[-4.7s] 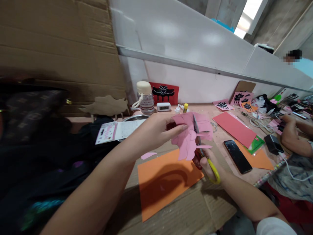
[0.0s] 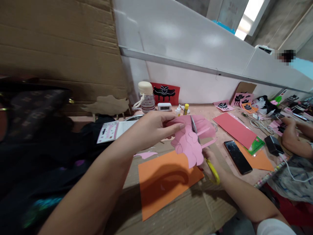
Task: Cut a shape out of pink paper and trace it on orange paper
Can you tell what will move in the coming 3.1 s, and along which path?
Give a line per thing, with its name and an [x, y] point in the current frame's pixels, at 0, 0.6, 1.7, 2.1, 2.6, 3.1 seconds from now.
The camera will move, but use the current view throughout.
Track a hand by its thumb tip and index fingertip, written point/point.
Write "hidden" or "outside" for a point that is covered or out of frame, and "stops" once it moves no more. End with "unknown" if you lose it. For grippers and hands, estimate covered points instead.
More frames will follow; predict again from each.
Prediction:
pink paper cutout with pencil outline: [191, 138] [189, 138] [186, 139] [185, 139] [177, 143] [169, 159]
scissors with red and yellow handles: [201, 149] [200, 149] [198, 147] [197, 147] [193, 151] [185, 160]
left hand: [183, 126]/[166, 131] [183, 126]/[167, 131] [183, 124]/[174, 131] [184, 123]/[178, 128] [177, 128]/[170, 135] [167, 142]/[161, 152]
right hand: [192, 159]/[190, 155] [196, 160]/[190, 156] [195, 161]/[189, 154] [196, 163]/[188, 153] [192, 162]/[186, 157] [180, 178]/[177, 170]

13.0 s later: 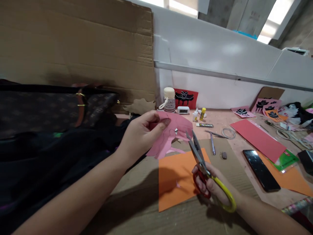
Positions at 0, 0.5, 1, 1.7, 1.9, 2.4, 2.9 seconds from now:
pink paper cutout with pencil outline: [170, 129] [172, 133] [172, 143] [171, 145] [169, 146] [165, 146] [164, 148]
scissors with red and yellow handles: [203, 169] [205, 164] [205, 162] [205, 162] [204, 161] [205, 164] [205, 164]
right hand: [206, 183]/[193, 175] [208, 177]/[195, 169] [208, 179]/[196, 168] [206, 180]/[196, 169] [204, 180]/[197, 169] [201, 182]/[197, 169] [201, 184]/[196, 170]

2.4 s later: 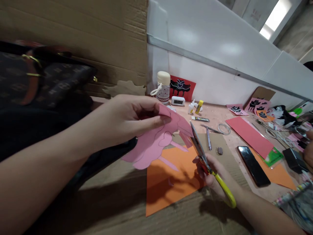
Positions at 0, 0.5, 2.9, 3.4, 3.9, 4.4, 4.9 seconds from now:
pink paper cutout with pencil outline: [161, 136] [161, 139] hidden hidden [152, 119] [143, 120] [156, 120]
scissors with red and yellow handles: [204, 160] [204, 160] [185, 171] [185, 171] [186, 172] [205, 155] [211, 156]
right hand: [201, 181]/[194, 166] [200, 183]/[193, 166] [246, 159]/[238, 156] [253, 160]/[257, 151] [204, 190]/[191, 173] [202, 171]/[196, 157] [229, 177]/[203, 162]

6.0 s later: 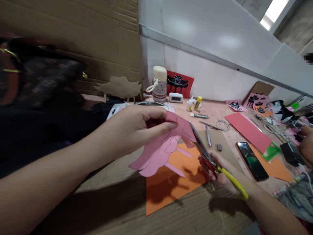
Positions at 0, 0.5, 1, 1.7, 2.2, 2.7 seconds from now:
pink paper cutout with pencil outline: [166, 142] [167, 143] [167, 143] [166, 143] [166, 143] [171, 138]

